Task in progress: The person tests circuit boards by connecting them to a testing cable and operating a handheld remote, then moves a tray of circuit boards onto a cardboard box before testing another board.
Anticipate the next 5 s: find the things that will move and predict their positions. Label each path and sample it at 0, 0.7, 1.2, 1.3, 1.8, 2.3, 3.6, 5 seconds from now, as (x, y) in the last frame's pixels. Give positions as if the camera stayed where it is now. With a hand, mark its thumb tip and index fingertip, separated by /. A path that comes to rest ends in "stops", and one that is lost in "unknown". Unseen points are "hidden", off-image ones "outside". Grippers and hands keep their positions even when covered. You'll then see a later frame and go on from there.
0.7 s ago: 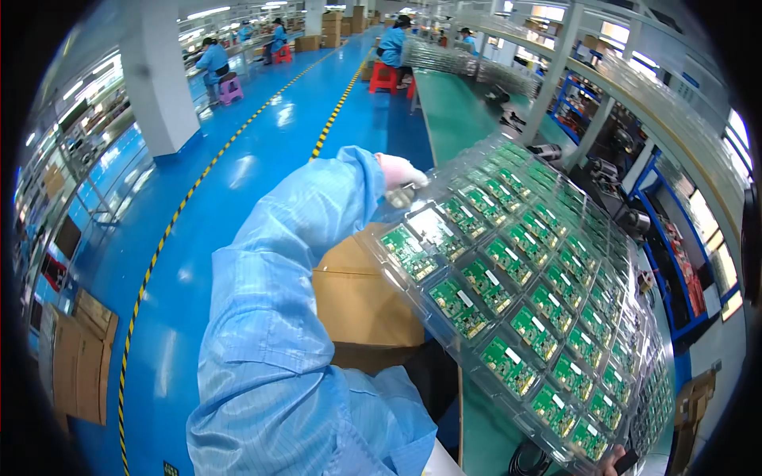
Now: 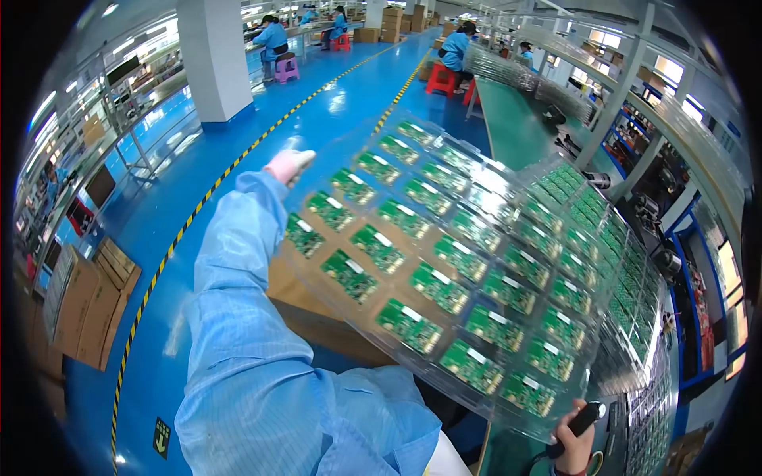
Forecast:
clear plastic tray of labeled circuit boards: (443, 268) (389, 253) (403, 270) (406, 273) (419, 270) stops
black handheld remote: (577, 426) (591, 319) (584, 330) (582, 335) (641, 390) hidden hidden hidden
left hand: (312, 153)/(307, 166) (231, 183)/(231, 203) (258, 194)/(254, 206) (263, 194)/(259, 205) (274, 194)/(272, 195) (584, 255)/(591, 235) unknown
right hand: (562, 422)/(571, 403) (584, 335)/(583, 313) (579, 339)/(582, 325) (578, 343)/(581, 331) (570, 351)/(568, 332) unknown

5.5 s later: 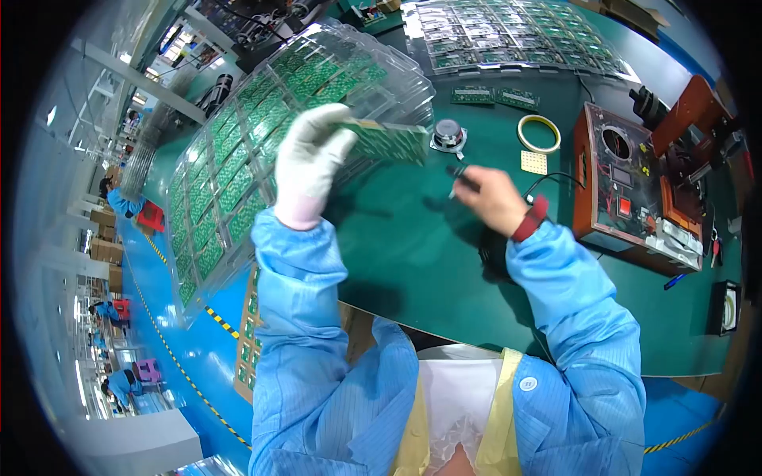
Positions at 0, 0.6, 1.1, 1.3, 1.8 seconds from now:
black handheld remote: (464, 178) (478, 162) (468, 176) (516, 149) (526, 186)
green circuit board: (387, 140) (476, 194) (470, 200) (470, 185) (462, 185)
red and black speaker test cable: (460, 162) (472, 160) (482, 158) stops
left hand: (354, 141)/(346, 114) (461, 191)/(459, 177) (457, 195)/(456, 180) (449, 180)/(446, 167) (441, 173)/(443, 163)
right hand: (462, 194)/(463, 191) (479, 172)/(483, 169) (479, 181)/(477, 170) (511, 163)/(511, 150) (533, 197)/(534, 189)

